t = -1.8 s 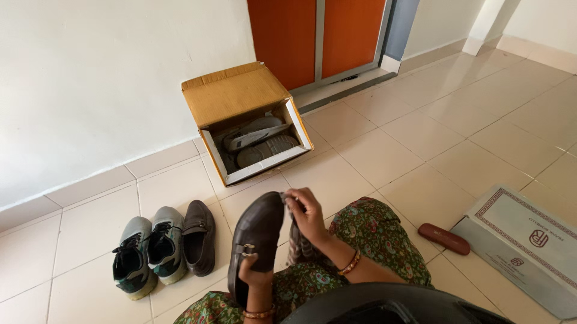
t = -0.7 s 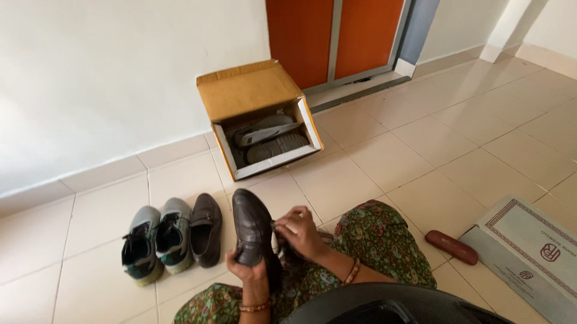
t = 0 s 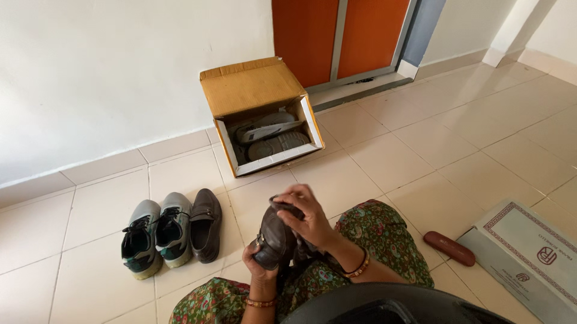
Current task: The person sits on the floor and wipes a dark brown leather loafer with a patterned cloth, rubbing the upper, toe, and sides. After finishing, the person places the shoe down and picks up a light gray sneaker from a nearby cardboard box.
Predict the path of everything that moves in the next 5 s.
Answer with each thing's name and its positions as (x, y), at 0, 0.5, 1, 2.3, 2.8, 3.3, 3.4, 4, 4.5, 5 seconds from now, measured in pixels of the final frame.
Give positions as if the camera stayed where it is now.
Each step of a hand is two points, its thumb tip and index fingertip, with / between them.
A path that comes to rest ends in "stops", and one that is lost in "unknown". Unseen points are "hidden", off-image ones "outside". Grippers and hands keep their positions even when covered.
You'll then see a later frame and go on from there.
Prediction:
dark brown leather loafer with gold buckle: (275, 241) (264, 239) (272, 240) (249, 247) (259, 241) (250, 244) (248, 245) (255, 236) (208, 248) (216, 262)
maroon and white plaid cloth: (303, 241) (305, 243) (298, 240) (303, 238) (302, 238) (310, 240) (311, 240) (304, 247) (290, 253) (170, 226)
left hand: (257, 245)/(269, 229) (255, 252)/(264, 218) (255, 249)/(268, 223) (272, 257)/(275, 255) (259, 254)/(263, 249) (268, 256)/(268, 243) (270, 257)/(270, 244) (231, 250)/(248, 224) (180, 269)/(190, 241) (186, 268)/(194, 243)
right hand: (281, 214)/(278, 204) (285, 200)/(285, 202) (298, 229)/(302, 204) (302, 205)/(294, 205) (303, 203)/(302, 204) (297, 202)/(307, 205) (294, 204)/(305, 205) (270, 220)/(275, 194) (242, 279)/(235, 252) (174, 233)/(160, 216)

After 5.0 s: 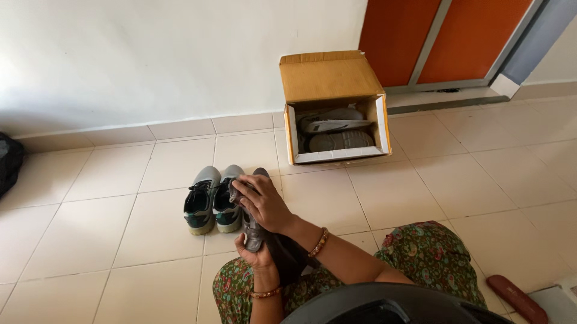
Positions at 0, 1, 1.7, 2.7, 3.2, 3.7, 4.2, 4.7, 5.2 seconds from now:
dark brown leather loafer with gold buckle: (266, 237) (262, 229) (262, 235) (262, 230) (261, 222) (266, 217) (295, 215) (299, 205) (309, 212)
maroon and white plaid cloth: (242, 193) (302, 243) (304, 248) (305, 254) (308, 239) (315, 239) (327, 237) (309, 212) (327, 223)
left hand: (240, 234)/(250, 214) (240, 235)/(250, 217) (238, 240)/(247, 222) (243, 236)/(252, 222) (243, 233)/(250, 217) (254, 230)/(261, 209) (264, 222)/(288, 206) (264, 224)/(293, 208) (271, 219)/(306, 208)
right hand: (243, 200)/(236, 181) (247, 188)/(242, 182) (266, 216)/(268, 216) (263, 203)/(261, 198) (280, 251)/(276, 234) (282, 244)/(281, 218) (328, 218)/(323, 215) (285, 253)/(281, 225) (312, 268)/(303, 236)

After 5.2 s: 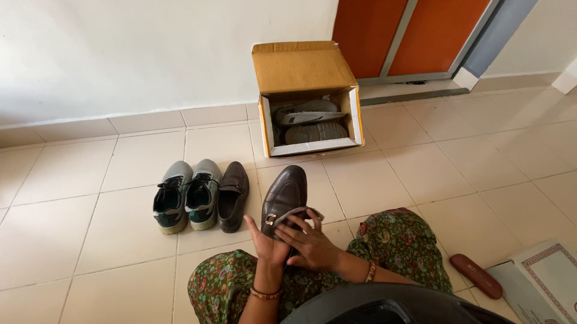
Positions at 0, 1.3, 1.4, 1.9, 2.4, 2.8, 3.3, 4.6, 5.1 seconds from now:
dark brown leather loafer with gold buckle: (283, 207) (284, 208) (281, 209) (296, 209) (292, 215) (297, 222) stops
maroon and white plaid cloth: (301, 217) (301, 228) (297, 230) (308, 231) (312, 234) (313, 220) (323, 232) (315, 208) (316, 205)
left hand: (244, 216)/(280, 202) (242, 222)/(279, 205) (240, 223)/(276, 205) (255, 221)/(289, 208) (254, 217)/(292, 203) (257, 219)/(297, 206) (259, 217)/(303, 206) (263, 220)/(301, 206) (258, 220)/(297, 205)
right hand: (287, 263)/(277, 231) (285, 264)/(277, 234) (293, 265)/(284, 237) (282, 250)/(278, 217) (301, 245)/(298, 210) (296, 243)/(293, 208) (311, 232)/(313, 196) (308, 222)/(308, 191) (307, 218)/(303, 190)

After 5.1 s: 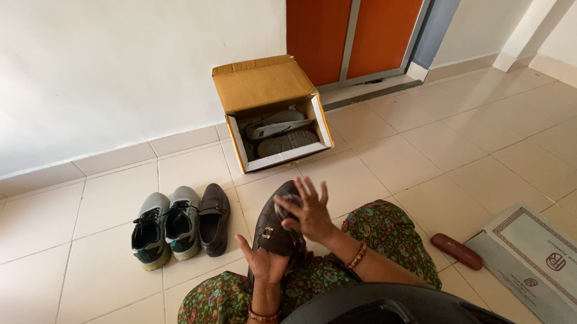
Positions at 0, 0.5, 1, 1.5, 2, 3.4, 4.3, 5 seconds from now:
dark brown leather loafer with gold buckle: (275, 229) (261, 223) (262, 224) (269, 226) (271, 227) (265, 239) (283, 230) (271, 229)
maroon and white plaid cloth: (290, 211) (280, 224) (275, 220) (282, 190) (282, 202) (324, 223) (357, 184) (314, 207)
left hand: (235, 236)/(273, 214) (222, 238)/(255, 213) (221, 240)/(254, 214) (228, 236)/(263, 214) (234, 234)/(268, 214) (275, 235)/(268, 234) (283, 228)/(283, 236) (289, 244)/(287, 235)
right hand: (284, 225)/(276, 198) (278, 243)/(274, 213) (274, 239)/(266, 210) (274, 202)/(272, 174) (278, 212)/(279, 187) (335, 199)/(330, 199) (394, 149)/(380, 150) (278, 235)/(272, 221)

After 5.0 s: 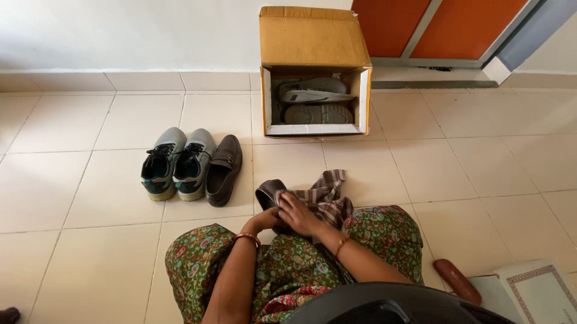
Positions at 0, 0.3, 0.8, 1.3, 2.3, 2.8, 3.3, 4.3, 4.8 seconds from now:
dark brown leather loafer with gold buckle: (275, 202) (277, 206) (280, 204) (289, 211) (291, 214) (288, 210) (285, 206) (288, 208) (289, 208)
left hand: (288, 223)/(290, 213) (286, 222)/(288, 214) (282, 198)/(278, 200) (272, 189)/(283, 192) (251, 185)/(276, 188) (276, 193)/(279, 190) (282, 194)/(283, 191) (281, 195)/(282, 192) (280, 196)/(273, 197)
right hand: (279, 213)/(277, 197) (277, 215)/(277, 198) (301, 241)/(297, 231) (281, 193)/(282, 191) (273, 183)/(275, 183) (280, 197)/(281, 193) (293, 219)/(292, 208) (297, 211)/(295, 204) (303, 233)/(301, 217)

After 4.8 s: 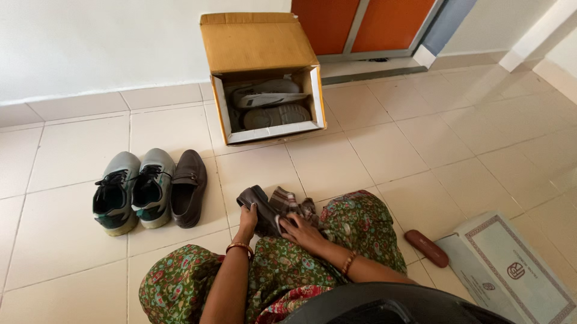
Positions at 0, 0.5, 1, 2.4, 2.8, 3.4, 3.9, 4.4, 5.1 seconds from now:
dark brown leather loafer with gold buckle: (265, 214) (269, 222) (265, 216) (268, 219) (265, 219) (270, 220) (261, 224) (257, 227) (250, 228)
maroon and white plaid cloth: (292, 205) (296, 206) (294, 208) (300, 204) (293, 204) (297, 215) (282, 231) (243, 201) (244, 198)
left hand: (254, 204)/(247, 206) (255, 203)/(249, 204) (253, 202)/(250, 204) (255, 202)/(246, 199) (240, 199)/(251, 197) (236, 190)/(259, 183) (218, 192)/(252, 187) (229, 193)/(249, 185) (227, 191)/(248, 186)
right hand: (284, 236)/(279, 220) (260, 204)/(258, 192) (253, 182)/(254, 181) (245, 186)/(247, 182) (251, 200)/(250, 186) (254, 196)/(253, 173) (240, 182)/(244, 177) (240, 204)/(241, 186) (241, 219)/(240, 197)

